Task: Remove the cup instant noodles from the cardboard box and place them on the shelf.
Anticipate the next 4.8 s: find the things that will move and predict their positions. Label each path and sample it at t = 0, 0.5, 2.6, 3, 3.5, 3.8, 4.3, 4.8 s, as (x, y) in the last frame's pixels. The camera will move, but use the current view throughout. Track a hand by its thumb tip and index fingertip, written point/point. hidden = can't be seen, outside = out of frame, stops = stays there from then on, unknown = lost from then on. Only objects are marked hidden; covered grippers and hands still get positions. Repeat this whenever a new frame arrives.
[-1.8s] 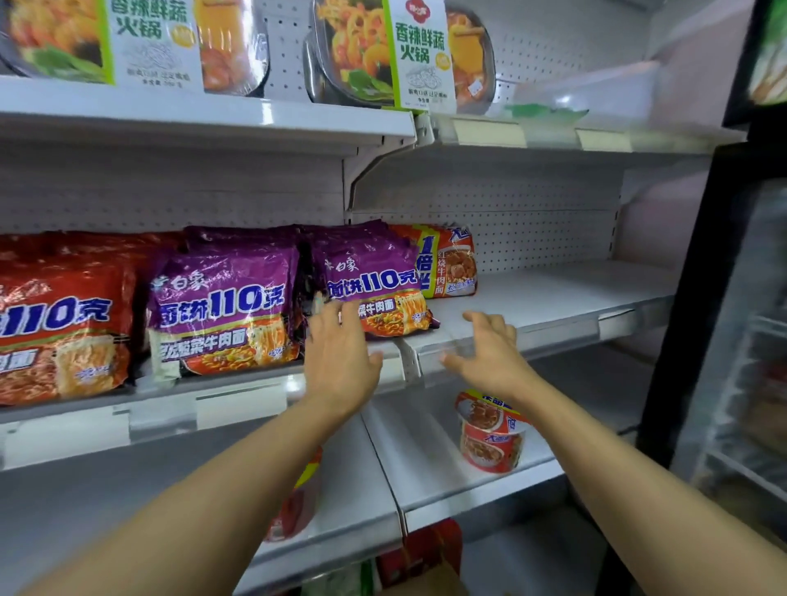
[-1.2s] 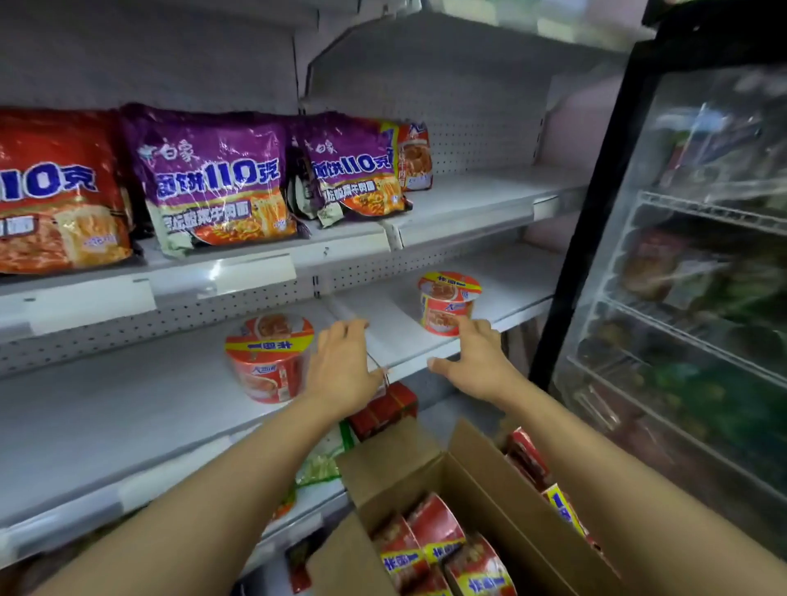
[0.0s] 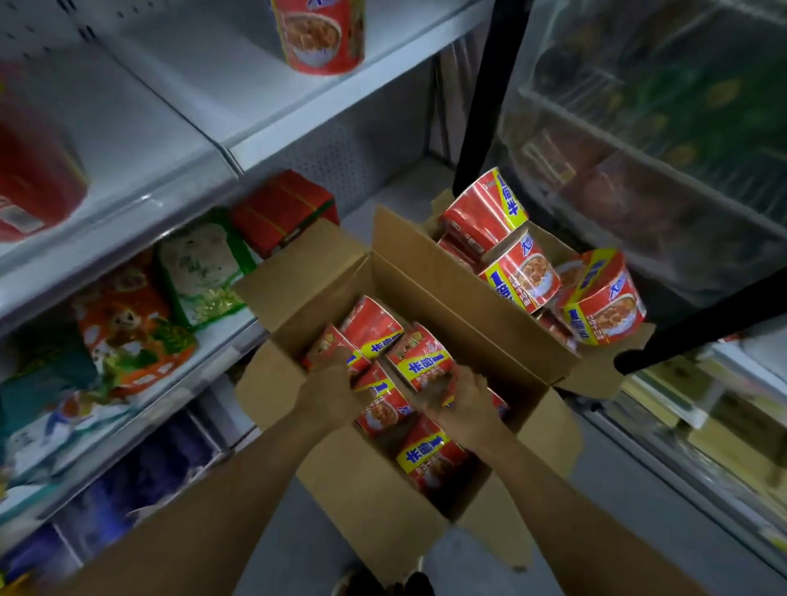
red instant noodle cup: (381, 401) (381, 401) (357, 315) (355, 316) (358, 320) stops
red instant noodle cup: (421, 358) (421, 358) (415, 353) (408, 360) (405, 367) (400, 370) (401, 370) (403, 362)
left hand: (382, 391)/(353, 349) (378, 382)/(367, 358) (349, 299)/(329, 304) (347, 299)/(326, 303) (351, 311)/(328, 308) (351, 313)/(328, 308) stops
right hand: (417, 402)/(444, 366) (382, 407)/(416, 392) (425, 343)/(458, 342) (414, 360)/(438, 354) (416, 357)/(436, 366) (408, 366)/(434, 363) (408, 362)/(428, 364) (412, 354)/(432, 347)

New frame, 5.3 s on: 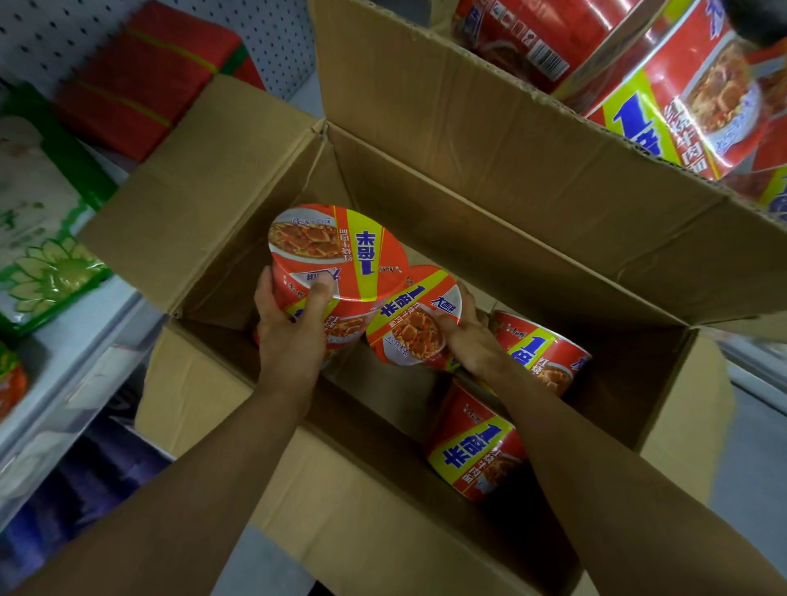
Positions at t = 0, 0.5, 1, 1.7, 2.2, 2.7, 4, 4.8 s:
red instant noodle cup: (337, 270) (345, 273) (342, 285) (335, 286) (292, 288) hidden hidden hidden
red instant noodle cup: (416, 317) (415, 318) (425, 321) (426, 322) (464, 320) (300, 457) hidden hidden
left hand: (325, 276)/(272, 261) (337, 286)/(281, 268) (327, 301)/(278, 282) (317, 295)/(271, 287) (246, 299)/(202, 287) unknown
right hand: (428, 301)/(455, 278) (431, 306)/(451, 281) (444, 296)/(453, 287) (459, 303)/(471, 295) (513, 275)/(536, 270) (454, 279)/(513, 243) unknown

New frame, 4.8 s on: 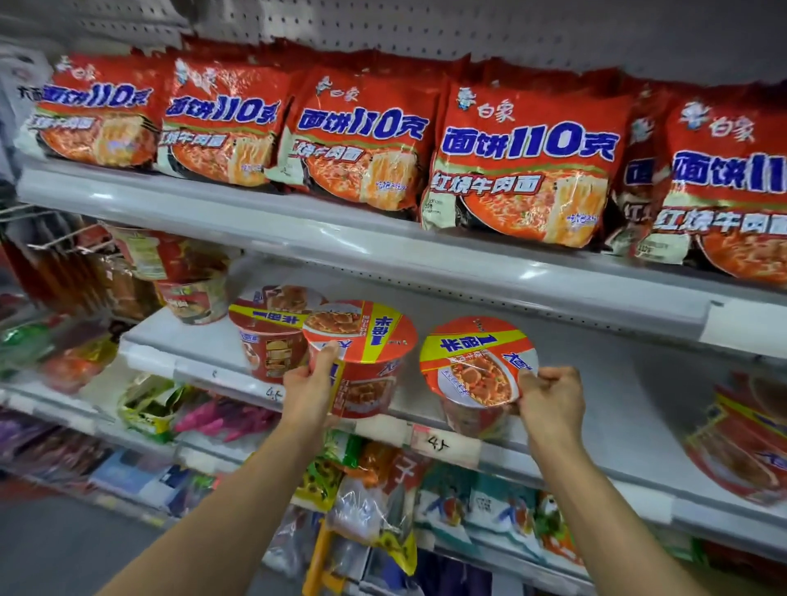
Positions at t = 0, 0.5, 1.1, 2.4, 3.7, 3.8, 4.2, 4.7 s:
red instant noodle cup: (359, 354) (351, 352) (322, 324) (325, 327) hidden hidden hidden hidden
red instant noodle cup: (478, 372) (458, 362) (430, 348) (421, 350) hidden hidden hidden hidden
left hand: (338, 346)/(321, 361) (332, 346)/(315, 360) (303, 311)/(290, 327) (318, 358)/(300, 357) outside outside outside outside
right hand: (519, 369)/(533, 373) (496, 359)/(510, 360) (473, 347)/(483, 350) (445, 369)/(483, 367) outside outside outside outside

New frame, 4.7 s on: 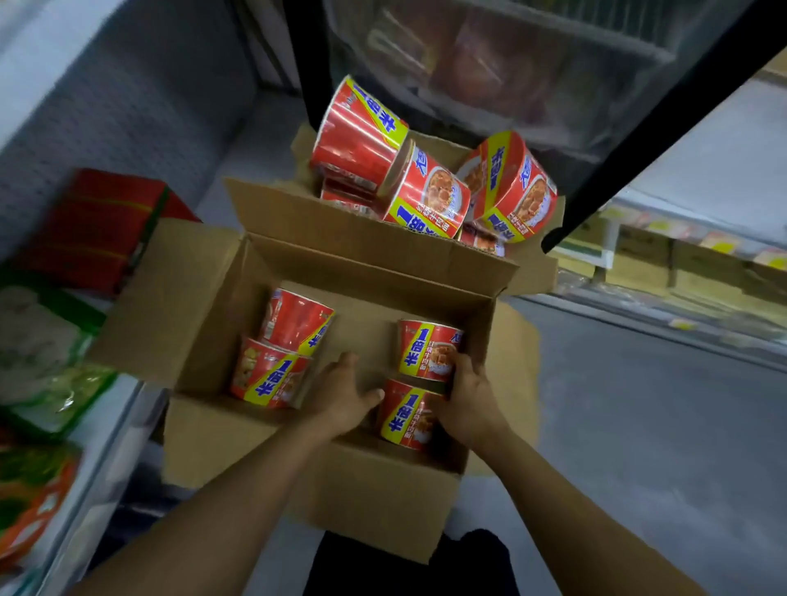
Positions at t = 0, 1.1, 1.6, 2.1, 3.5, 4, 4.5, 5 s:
red instant noodle cup: (429, 349) (409, 347) (367, 334) (362, 341) (334, 356) (333, 343) (337, 352) (335, 351)
red instant noodle cup: (409, 415) (409, 415) (409, 415) (402, 402) (403, 404) (409, 405) (393, 399) (390, 398)
left hand: (382, 389)/(358, 352) (397, 318)/(393, 336) (363, 309)/(351, 327) (354, 328)/(334, 335) (321, 349)/(296, 350) (320, 336)/(297, 338) (326, 346)/(303, 347) (322, 345)/(298, 344)
right hand: (424, 396)/(448, 350) (410, 347)/(445, 318) (368, 346)/(399, 304) (410, 388)/(439, 376) (411, 377)/(432, 371) (412, 374)/(447, 385) (387, 377)/(414, 351) (379, 372)/(421, 366)

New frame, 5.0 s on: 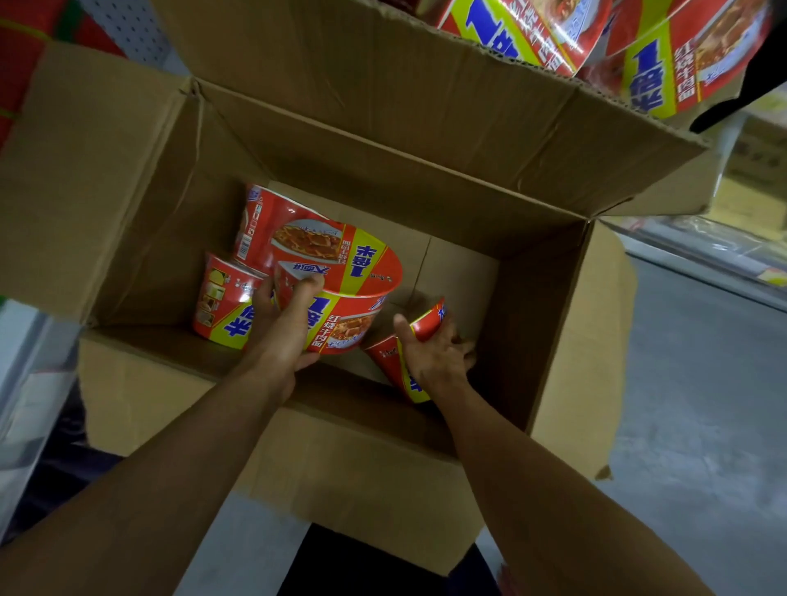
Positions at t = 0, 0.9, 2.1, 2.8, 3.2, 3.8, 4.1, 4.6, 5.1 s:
red instant noodle cup: (334, 285) (331, 277) (8, 349) hidden hidden hidden hidden hidden hidden
red instant noodle cup: (409, 353) (405, 326) (387, 339) hidden hidden hidden hidden hidden hidden
left hand: (316, 276)/(282, 271) (310, 270)/(280, 265) outside unknown
right hand: (397, 318)/(453, 312) (386, 300)/(443, 284) (436, 270)/(499, 206) unknown

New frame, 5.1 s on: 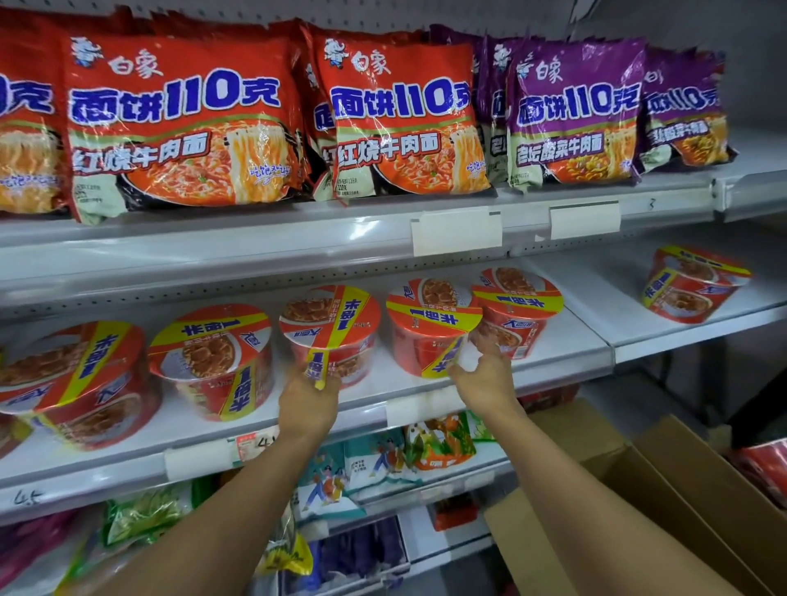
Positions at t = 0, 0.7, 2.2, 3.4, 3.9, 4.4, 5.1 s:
red instant noodle cup: (650, 551) (650, 551) (621, 522) outside outside stops
red instant noodle cup: (580, 533) (580, 533) (580, 533) (580, 533) (578, 530) (597, 526) (609, 534)
left hand: (335, 371)/(317, 365) (504, 488)/(495, 449) (614, 516)/(588, 489) outside/(658, 568) (583, 519)/(549, 493) (599, 513)/(562, 498) (609, 521)/(576, 512)
right hand: (445, 361)/(473, 337) (575, 522)/(582, 486) (640, 532)/(658, 550) outside (603, 547)/(601, 553) (617, 529)/(621, 546) (662, 576)/(685, 583)

